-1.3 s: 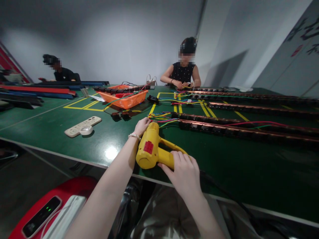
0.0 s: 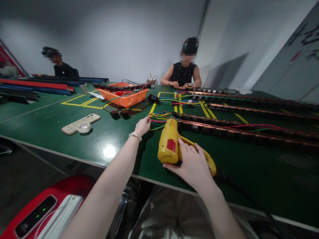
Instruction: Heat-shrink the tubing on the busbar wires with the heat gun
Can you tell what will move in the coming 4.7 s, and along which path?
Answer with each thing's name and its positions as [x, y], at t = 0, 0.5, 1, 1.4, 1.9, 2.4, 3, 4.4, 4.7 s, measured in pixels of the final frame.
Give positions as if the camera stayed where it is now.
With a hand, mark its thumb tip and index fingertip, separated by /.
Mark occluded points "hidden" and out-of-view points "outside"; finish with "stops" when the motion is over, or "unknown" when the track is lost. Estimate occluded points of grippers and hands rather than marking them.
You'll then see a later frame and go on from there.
yellow heat gun: [171, 143] [156, 145] [155, 146] [166, 147] [174, 145] [152, 148] [159, 148] [153, 150] [156, 149]
right hand: [165, 164]/[179, 139] [146, 166]/[161, 134] [146, 168]/[160, 136] [156, 169]/[170, 136] [163, 165]/[180, 136] [144, 168]/[159, 137] [151, 169]/[163, 138] [149, 167]/[158, 139] [149, 170]/[160, 138]

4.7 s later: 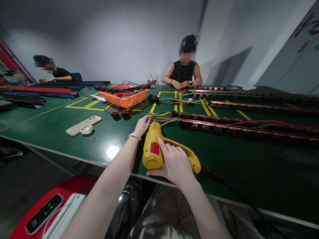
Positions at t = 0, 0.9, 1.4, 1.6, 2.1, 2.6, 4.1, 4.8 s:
yellow heat gun: [155, 147] [169, 143] [154, 146] [151, 147] [156, 147] [173, 144] [154, 149] [167, 142]
right hand: [148, 168]/[159, 137] [158, 164]/[175, 134] [147, 168]/[160, 136] [147, 164]/[157, 137] [149, 167]/[161, 137] [162, 165]/[179, 135] [147, 170]/[159, 138] [156, 162]/[173, 134]

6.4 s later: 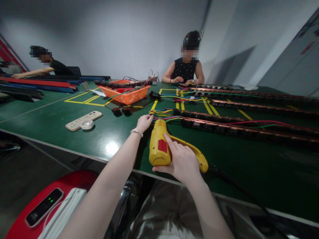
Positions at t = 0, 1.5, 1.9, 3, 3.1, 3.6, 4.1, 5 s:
yellow heat gun: [162, 144] [154, 147] [159, 146] [158, 146] [154, 146] [165, 145] [175, 141] [164, 143]
right hand: [152, 167]/[166, 134] [167, 163]/[174, 153] [172, 162]/[179, 150] [172, 162]/[179, 152] [168, 162]/[175, 152] [178, 161]/[185, 151] [187, 158]/[195, 150] [155, 165]/[173, 148]

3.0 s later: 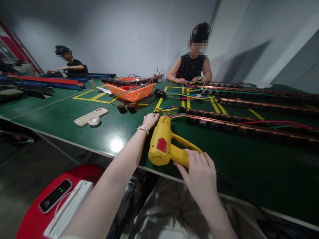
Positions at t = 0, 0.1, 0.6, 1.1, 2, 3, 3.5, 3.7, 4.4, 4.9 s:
yellow heat gun: [163, 143] [159, 143] [170, 142] [180, 139] [169, 140] [167, 143] [186, 140] [186, 141] [160, 146] [168, 144]
right hand: [176, 160]/[185, 151] [173, 160]/[181, 150] [184, 159]/[191, 149] [192, 157]/[201, 149] [160, 162]/[178, 146] [161, 163]/[176, 146] [177, 160]/[195, 145] [176, 162]/[195, 146] [151, 171]/[170, 149] [161, 169]/[177, 147]

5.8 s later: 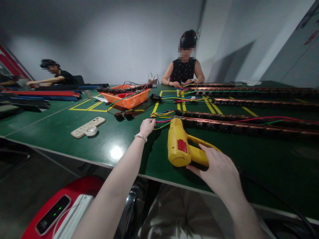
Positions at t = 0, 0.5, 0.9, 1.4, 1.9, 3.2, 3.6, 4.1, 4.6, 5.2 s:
yellow heat gun: [181, 145] [183, 146] [163, 150] [164, 149] [178, 144] [162, 153] [169, 151] [178, 143] [176, 143] [161, 152]
right hand: [187, 163]/[200, 145] [199, 162]/[206, 155] [178, 165]/[186, 156] [178, 163]/[186, 154] [191, 161]/[201, 153] [175, 169]/[185, 156] [182, 166]/[192, 155] [189, 159]/[201, 151] [181, 161]/[193, 146] [173, 166]/[178, 153]

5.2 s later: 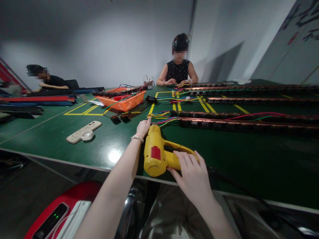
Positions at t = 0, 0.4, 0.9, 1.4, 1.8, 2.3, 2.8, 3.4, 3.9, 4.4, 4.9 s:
yellow heat gun: [158, 153] [159, 152] [176, 143] [176, 143] [161, 144] [149, 144] [162, 143] [175, 141] [160, 142] [150, 144] [165, 145]
left hand: [151, 118]/[151, 126] [152, 120]/[152, 128] [152, 121]/[152, 128] [147, 124]/[147, 123] [146, 118]/[148, 120] [145, 117]/[146, 117] [145, 118]/[144, 116] [146, 120]/[148, 121] [147, 119]/[148, 125] stops
right hand: [171, 165]/[174, 152] [172, 165]/[176, 152] [187, 157]/[193, 146] [188, 157]/[198, 149] [173, 157]/[181, 149] [162, 156]/[168, 146] [176, 155]/[181, 146] [187, 154]/[195, 147] [171, 156]/[179, 151] [162, 158]/[170, 152] [176, 157]/[184, 150]

